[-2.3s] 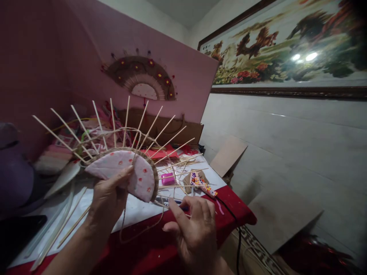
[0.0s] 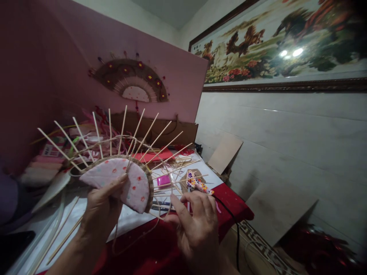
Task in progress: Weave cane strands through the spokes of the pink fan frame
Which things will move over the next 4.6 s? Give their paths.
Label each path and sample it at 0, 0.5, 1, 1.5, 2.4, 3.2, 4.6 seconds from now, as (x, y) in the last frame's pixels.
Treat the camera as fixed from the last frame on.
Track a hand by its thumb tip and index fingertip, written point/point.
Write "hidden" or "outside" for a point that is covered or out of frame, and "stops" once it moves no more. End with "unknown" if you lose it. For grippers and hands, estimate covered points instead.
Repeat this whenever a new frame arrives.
pink fan frame with wooden spokes: (122, 170) (122, 171) (122, 172) (129, 176) (126, 161) (117, 173) (83, 179)
thin tan weaving strand: (171, 188) (171, 183) (171, 184) (150, 155) (156, 139) (159, 157) (168, 137)
left hand: (127, 175)/(115, 171) (126, 177)/(116, 171) (128, 177)/(120, 172) (137, 179)/(133, 172) (132, 161)/(131, 158) (118, 168)/(111, 164) (81, 171)/(78, 165)
right hand: (169, 215)/(171, 195) (168, 211)/(170, 188) (168, 218)/(171, 198) (161, 179)/(153, 178) (152, 147)/(157, 152) (170, 162)/(167, 165) (218, 129)/(215, 132)

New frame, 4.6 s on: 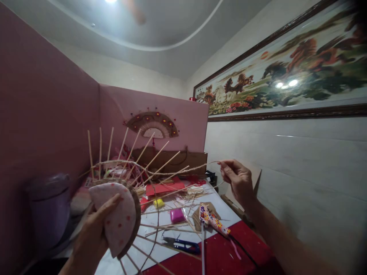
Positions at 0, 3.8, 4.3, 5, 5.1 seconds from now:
pink fan frame with wooden spokes: (122, 205) (145, 216) (142, 215) stops
thin tan weaving strand: (181, 171) hidden (178, 198) (182, 194) (182, 195)
left hand: (122, 199)/(118, 194) (146, 207)/(143, 204) (144, 205)/(142, 202) stops

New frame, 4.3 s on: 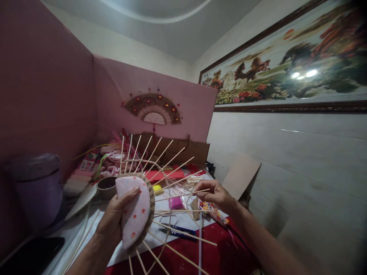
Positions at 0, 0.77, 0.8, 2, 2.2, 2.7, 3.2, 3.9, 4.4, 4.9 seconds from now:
thin tan weaving strand: (178, 188) (182, 184) (182, 185) (172, 197) (172, 198) (173, 194) (173, 189) (172, 196) (174, 192) (179, 193)
right hand: (197, 196)/(195, 195) (207, 189)/(205, 191) (205, 192)/(203, 194) (193, 222)/(175, 212) (193, 220)/(177, 215) (177, 203)/(175, 201) (176, 191)/(170, 188) (181, 213)/(177, 218) (192, 208)/(181, 206) (209, 204)/(194, 201)

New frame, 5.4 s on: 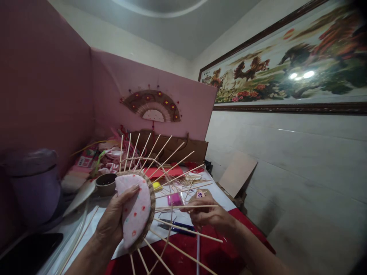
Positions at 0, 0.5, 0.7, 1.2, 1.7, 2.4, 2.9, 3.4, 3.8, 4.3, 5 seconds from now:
pink fan frame with wooden spokes: (139, 201) (140, 201) (138, 199) (136, 199) (138, 199) (136, 196) (137, 198) (138, 198) (139, 198) (139, 198) (131, 195)
thin tan weaving strand: (178, 193) (172, 198) (171, 197) (183, 201) (183, 204) (183, 198) (183, 200) (173, 200) (173, 200) (173, 201) (176, 208)
left hand: (139, 190)/(137, 186) (141, 191)/(138, 187) (140, 190)/(137, 186) (137, 188)/(134, 184) (140, 189)/(135, 184) (138, 187)/(132, 183) (140, 188)/(133, 183) (141, 188)/(134, 185) (143, 189)/(135, 184) (142, 189)/(135, 184) (130, 186)/(127, 181)
right hand: (191, 218)/(181, 210) (178, 217)/(169, 212) (183, 220)/(174, 211) (202, 218)/(190, 222) (196, 239)/(180, 222) (196, 219)/(185, 203) (191, 215)/(182, 206) (186, 224)/(174, 209) (186, 223)/(175, 214) (185, 227)/(173, 211) (206, 234)/(188, 227)

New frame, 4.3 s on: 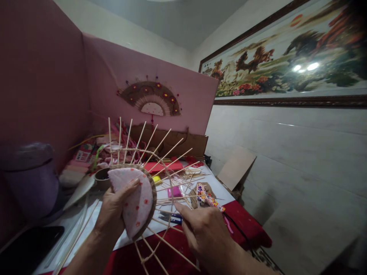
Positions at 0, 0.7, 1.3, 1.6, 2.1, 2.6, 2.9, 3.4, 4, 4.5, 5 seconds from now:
pink fan frame with wooden spokes: (139, 192) (130, 189) (132, 192) (132, 193) (131, 190) (130, 189) (130, 188) (126, 184) (95, 167) (104, 172) (124, 176)
thin tan weaving strand: (173, 194) (177, 201) (167, 203) (167, 205) (166, 204) (178, 210) (179, 210) (170, 211) (152, 196) (159, 197) (162, 196)
left hand: (141, 183)/(134, 178) (129, 180)/(126, 176) (132, 182)/(131, 178) (132, 182)/(131, 177) (131, 181)/(130, 178) (130, 181)/(127, 176) (130, 180)/(127, 176) (126, 177)/(122, 173) (101, 161)/(89, 154) (104, 165)/(99, 159) (123, 168)/(121, 163)
right hand: (185, 219)/(174, 205) (206, 226)/(188, 220) (192, 239)/(173, 234) (187, 247)/(172, 235) (183, 242)/(166, 230) (205, 240)/(193, 236) (209, 252)/(194, 239) (180, 261)/(168, 240) (174, 240)/(154, 224) (184, 230)/(168, 224) (164, 240)/(154, 237)

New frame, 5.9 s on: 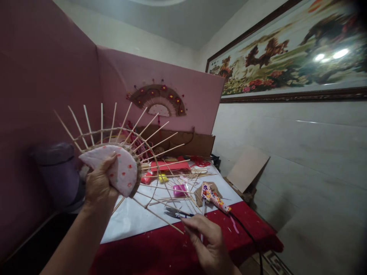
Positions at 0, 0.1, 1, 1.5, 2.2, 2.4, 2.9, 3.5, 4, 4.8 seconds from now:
pink fan frame with wooden spokes: (116, 160) (115, 158) (114, 159) (101, 155) (144, 153) (162, 157) (165, 155) (148, 142) (138, 155) (158, 156)
thin tan weaving strand: (169, 195) (169, 195) (163, 185) (164, 176) (187, 171) (205, 175) (207, 174) (193, 158) (178, 165) (198, 171)
left hand: (118, 156)/(109, 153) (118, 155)/(108, 152) (120, 156)/(108, 155) (103, 153)/(65, 163) (137, 150)/(138, 148) (165, 160)/(163, 155) (178, 164)/(178, 161) (162, 147)/(173, 146) (152, 157)/(159, 155) (173, 162)/(179, 161)
right hand: (189, 228)/(181, 224) (189, 228)/(180, 225) (179, 233)/(168, 211) (167, 220)/(159, 205) (183, 200)/(172, 195) (188, 193)/(181, 200) (194, 186)/(190, 201) (182, 181)/(177, 179) (175, 185)/(176, 186) (192, 188)/(196, 187)

